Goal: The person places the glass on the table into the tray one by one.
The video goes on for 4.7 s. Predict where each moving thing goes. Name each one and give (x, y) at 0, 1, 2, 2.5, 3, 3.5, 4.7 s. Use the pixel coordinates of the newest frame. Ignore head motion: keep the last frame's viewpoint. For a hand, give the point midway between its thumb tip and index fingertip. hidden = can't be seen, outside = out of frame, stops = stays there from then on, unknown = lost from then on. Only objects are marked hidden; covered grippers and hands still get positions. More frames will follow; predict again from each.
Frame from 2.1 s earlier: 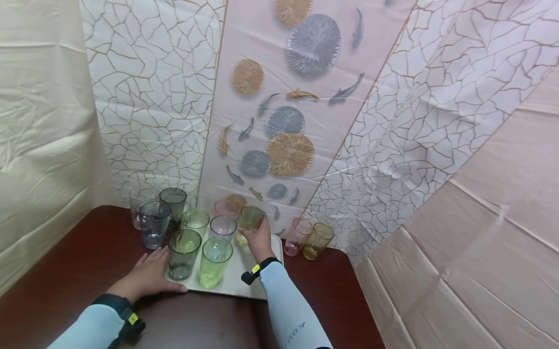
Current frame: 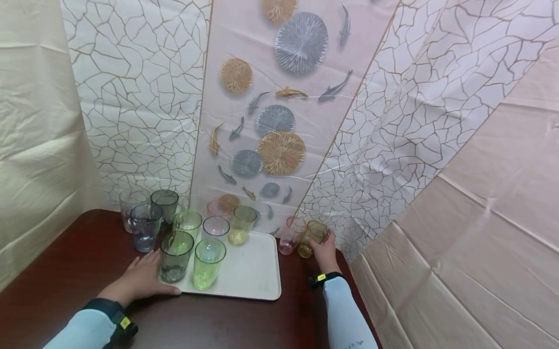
yellow glass: (312, 239) (310, 254) (245, 247) (240, 243) stops
right hand: (325, 232) (322, 246) (259, 235) (251, 233) (249, 235) (256, 242) (302, 229)

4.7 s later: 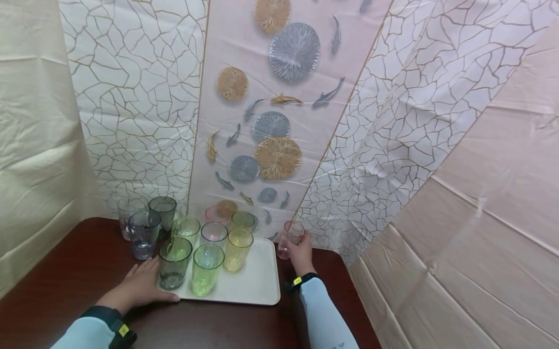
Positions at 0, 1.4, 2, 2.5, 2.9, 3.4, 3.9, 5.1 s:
pink glass: (289, 240) (266, 272) (237, 274) (233, 274) (232, 274) (237, 273) stops
blue glass: (144, 235) (144, 235) (144, 235) (144, 235) (144, 235) (144, 235) (144, 235) (162, 275)
right hand: (300, 232) (277, 261) (247, 263) (244, 262) (244, 263) (255, 277) (260, 288) (253, 291)

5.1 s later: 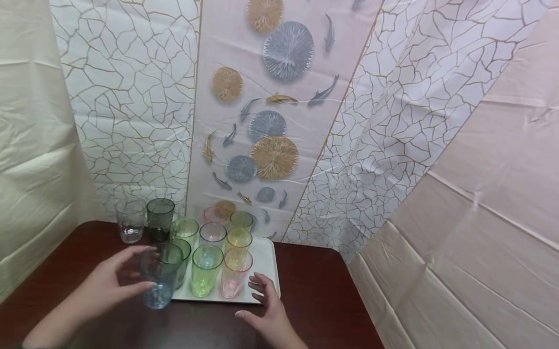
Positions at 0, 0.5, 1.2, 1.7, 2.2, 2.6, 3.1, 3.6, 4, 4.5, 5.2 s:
blue glass: (160, 276) (213, 295) (234, 293) (272, 266) (267, 243) (265, 237) stops
left hand: (163, 266) (218, 285) (218, 287) (209, 294) (210, 297) (209, 297) (206, 297) (204, 296) (203, 296) (201, 298) (128, 218)
right hand: (252, 290) (236, 289) (247, 287) (283, 257) (277, 237) (275, 230) (273, 229) (281, 234) (273, 262) (257, 295) (257, 302)

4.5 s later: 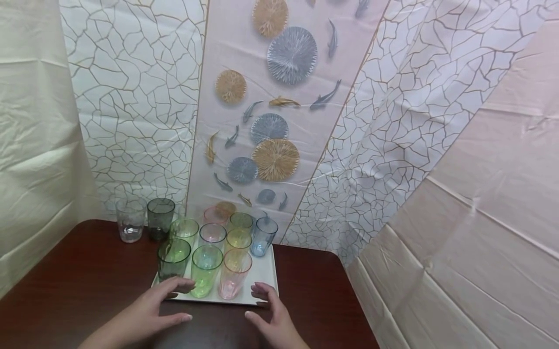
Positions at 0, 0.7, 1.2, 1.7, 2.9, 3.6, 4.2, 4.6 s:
clear glass: (131, 220) (131, 220) (133, 219) (129, 222) (213, 301) (231, 304) (265, 282) (264, 256)
left hand: (201, 297) (129, 217) (133, 211) (128, 214) (214, 293) (224, 294) (196, 284) (198, 283)
right hand: (257, 295) (256, 303) (254, 306) (256, 306) (239, 299) (240, 298) (274, 271) (275, 248)

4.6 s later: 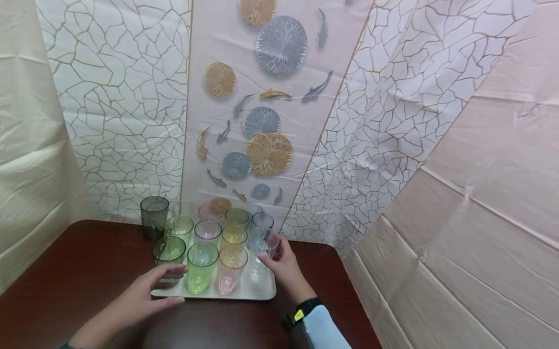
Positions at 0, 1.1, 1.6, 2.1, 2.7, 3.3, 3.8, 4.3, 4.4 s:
dark gray glass: (154, 217) (154, 217) (154, 217) (154, 217) (154, 217) (154, 217) (144, 217) (120, 248) (118, 256)
left hand: (192, 281) (189, 281) (188, 281) (187, 282) (147, 228) (159, 207) (148, 206) (125, 236) (124, 245)
right hand: (271, 243) (268, 243) (271, 250) (260, 282) (259, 290) stops

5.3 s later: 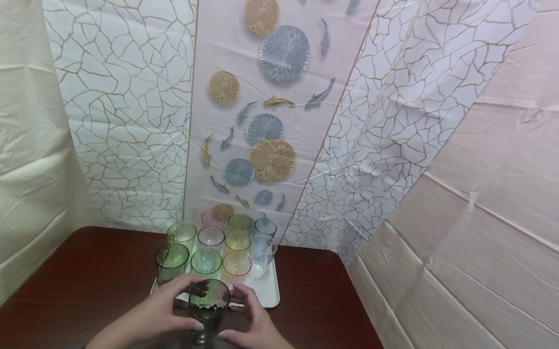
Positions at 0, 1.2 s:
dark gray glass: (208, 310) (270, 288)
left hand: (212, 300) (189, 301)
right hand: (234, 306) (280, 279)

